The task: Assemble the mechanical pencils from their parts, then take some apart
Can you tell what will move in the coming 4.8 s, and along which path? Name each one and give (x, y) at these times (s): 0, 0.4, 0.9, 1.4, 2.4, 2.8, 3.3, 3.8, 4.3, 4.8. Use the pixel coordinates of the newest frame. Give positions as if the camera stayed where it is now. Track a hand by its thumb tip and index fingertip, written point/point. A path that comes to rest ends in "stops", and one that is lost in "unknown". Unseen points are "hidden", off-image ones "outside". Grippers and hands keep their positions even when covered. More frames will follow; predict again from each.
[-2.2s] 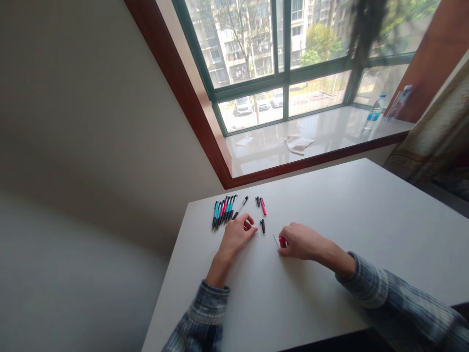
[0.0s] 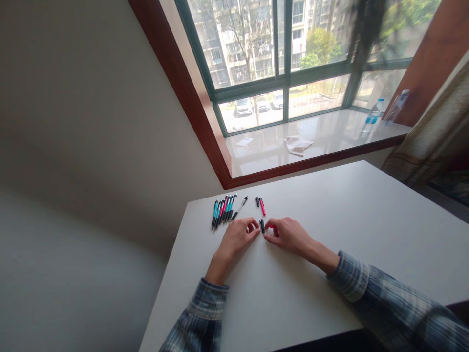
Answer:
pink pencil barrel with black clip: hidden (275, 225) (267, 222) (266, 211) (273, 210) (273, 234) (276, 231) (268, 225) (265, 230) (265, 234)
thin white inner tube: (265, 236) (262, 246) stops
left hand: (261, 230)/(260, 232) (260, 226)/(259, 228) (268, 223)/(268, 222) (256, 218)/(255, 216) (257, 220)/(256, 218) (253, 213)/(250, 211) (252, 213)/(250, 211) (252, 212)/(250, 210) (254, 212)/(252, 212) (256, 214)/(254, 213)
right hand: (267, 236)/(268, 231) (271, 229)/(268, 225) (268, 227)/(262, 231) (272, 210)/(270, 208) (277, 202)/(273, 197) (271, 225)/(269, 216) (273, 228)/(273, 226) (271, 232)/(268, 229) (269, 236)/(266, 236) (266, 229)/(264, 229)

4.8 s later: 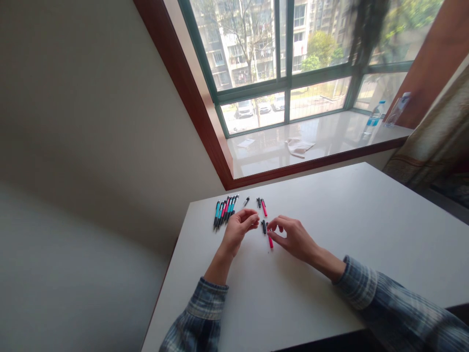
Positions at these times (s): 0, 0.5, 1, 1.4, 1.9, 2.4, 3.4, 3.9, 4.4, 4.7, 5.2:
pink pencil barrel with black clip: (270, 238) (268, 258) stops
small white pencil part: (258, 217) (271, 222) (271, 214) (268, 226) (266, 225) hidden hidden hidden hidden hidden hidden
teal mechanical pencil: (216, 214) (216, 214) (216, 214) (216, 214) (216, 214) (216, 214) (212, 224) (210, 218) (268, 228) (266, 234) (268, 243)
black pencil grip section: (215, 224) (215, 224) (215, 224) (215, 224) (215, 224) (215, 224) (210, 234) (229, 232) (255, 229) (257, 229) (260, 234)
left hand: (260, 217)/(259, 216) (273, 226)/(274, 227) (256, 227)/(254, 226) (263, 242)/(256, 241) (258, 232)/(251, 238) (211, 216)/(210, 222) (209, 227)/(208, 229) (207, 228)/(206, 229) (259, 231)/(258, 228) (255, 227)/(258, 220) (253, 225)/(266, 224)
right hand: (271, 232)/(268, 232) (270, 225)/(268, 223) (274, 216)/(271, 216) (270, 228)/(267, 231) (269, 227)/(266, 230) (274, 217)/(270, 219) (281, 208)/(279, 207) (280, 209)/(278, 208) (277, 214)/(268, 222) (269, 236)/(264, 247) (273, 244)/(265, 256)

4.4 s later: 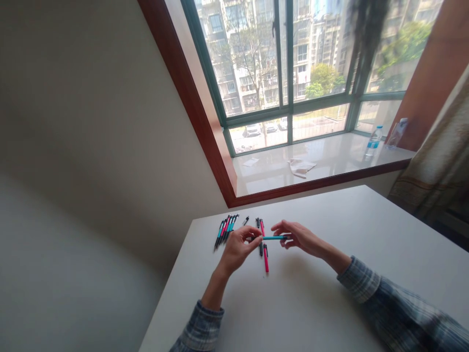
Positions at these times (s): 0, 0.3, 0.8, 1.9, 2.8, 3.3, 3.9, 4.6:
teal mechanical pencil: (273, 238) (271, 242) (273, 250) (273, 244) (273, 239) (275, 240) (288, 236) (285, 223)
small silver cone tip: hidden (254, 230) (261, 234) (260, 230) (259, 228) (253, 224) (274, 240) (280, 226)
black pencil grip section: (259, 238) (262, 236) (265, 241) (266, 236) (265, 234) (268, 234) (282, 227) (278, 220)
left hand: (264, 238)/(262, 236) (260, 233)/(263, 229) (258, 231)/(271, 231) (258, 231)/(262, 227) (260, 229)/(261, 229) (253, 225)/(252, 226) (279, 247)/(275, 240) (263, 237)/(266, 229)
right hand: (281, 222)/(272, 231) (274, 243)/(269, 255) (277, 251)/(270, 263) (275, 246)/(267, 253) (275, 240)/(269, 253) (274, 243)/(275, 250) (274, 240)/(273, 243) (283, 225)/(282, 226)

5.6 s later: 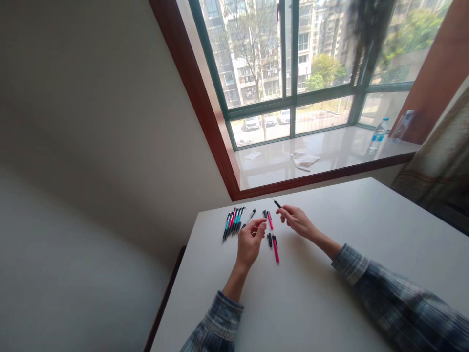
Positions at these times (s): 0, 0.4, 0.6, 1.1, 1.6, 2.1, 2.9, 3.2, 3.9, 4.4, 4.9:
teal mechanical pencil: (284, 211) (276, 234) (277, 234) (275, 236) (280, 232) (277, 234) (274, 229) (274, 228) (277, 226) (277, 225) (282, 228)
black pencil grip section: (278, 204) (271, 225) (271, 226) (271, 228) (273, 219) (272, 225) (268, 221) (265, 223) (268, 222) (270, 219) (267, 217)
left hand: (267, 223)/(268, 220) (270, 223)/(276, 215) (267, 220)/(279, 214) (268, 219)/(274, 230) (269, 218)/(276, 215) (272, 221)/(276, 215) (272, 221)/(274, 220) (273, 220)/(267, 225) (272, 220)/(268, 221) (273, 222)/(274, 220) (265, 216)/(265, 216)
right hand: (279, 211)/(278, 216) (276, 229)/(272, 238) (277, 231)/(274, 239) (276, 232)/(276, 241) (277, 226)/(274, 235) (276, 230)/(275, 237) (274, 231)/(274, 239) (271, 231)/(272, 237) (274, 229)/(272, 236) (277, 228)/(270, 230) (276, 230)/(273, 232)

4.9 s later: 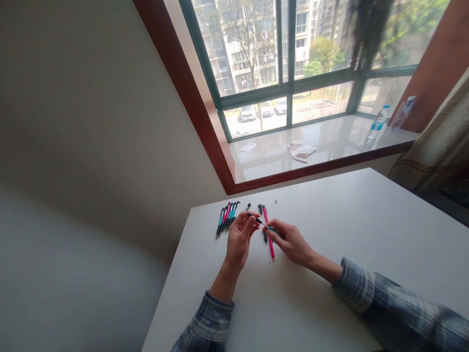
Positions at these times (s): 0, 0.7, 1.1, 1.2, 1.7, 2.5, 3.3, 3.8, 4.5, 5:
teal mechanical pencil: (273, 229) (282, 227) (286, 218) (291, 213) (288, 207) (287, 205) (284, 206) (286, 203) (292, 207) (290, 209)
small silver cone tip: (276, 201) (276, 201) (276, 201) (276, 201) (276, 201) (276, 201) (281, 211) (281, 210) (276, 207) (276, 207)
black pencil grip section: (256, 218) (263, 223) (272, 215) (279, 209) (284, 207) (281, 208) hidden hidden (281, 210) (280, 211)
thin white inner tube: (265, 224) (273, 218) (278, 210) (281, 206) (279, 202) (279, 199) (275, 200) (278, 199) (283, 201) (281, 203)
left hand: (254, 218)/(254, 217) (264, 224)/(260, 219) (262, 223)/(258, 218) (261, 225)/(258, 220) (266, 229)/(265, 223) (267, 231)/(266, 226) (274, 238)/(272, 232) (272, 237)/(271, 232) (264, 232)/(265, 228) (264, 232)/(264, 228)
right hand: (266, 232)/(263, 233) (267, 231)/(268, 229) (276, 221)/(277, 219) (282, 216)/(283, 210) (285, 211)/(285, 207) (282, 208)/(284, 207) (280, 208)/(280, 208) (282, 206)/(283, 204) (290, 210)/(286, 209) (286, 211)/(284, 212)

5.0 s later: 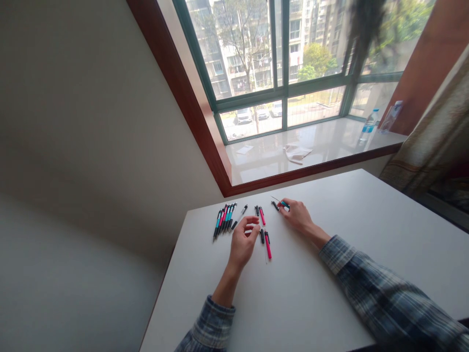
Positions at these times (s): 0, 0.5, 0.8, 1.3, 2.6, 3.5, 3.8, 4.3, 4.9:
teal mechanical pencil: (284, 204) (283, 205) (281, 206) (265, 220) (297, 202) (291, 209) (289, 211) (288, 212) (285, 214)
thin white inner tube: (276, 199) (275, 200) (271, 201) (255, 218) (286, 195) (285, 208) (280, 210) stops
left hand: (260, 224)/(260, 221) (260, 224)/(260, 221) (260, 222)/(261, 220) (253, 212)/(251, 211) (265, 226)/(261, 228) (270, 211)/(271, 210) (274, 217)/(270, 214) (276, 216)/(273, 215) (274, 212)/(270, 213)
right hand: (281, 207)/(279, 207) (280, 208)/(278, 208) (275, 208)/(275, 210) (261, 225)/(257, 224) (290, 202)/(292, 211) (288, 213)/(291, 215) (286, 214)/(288, 216) (286, 215)/(288, 217) (283, 217)/(286, 219)

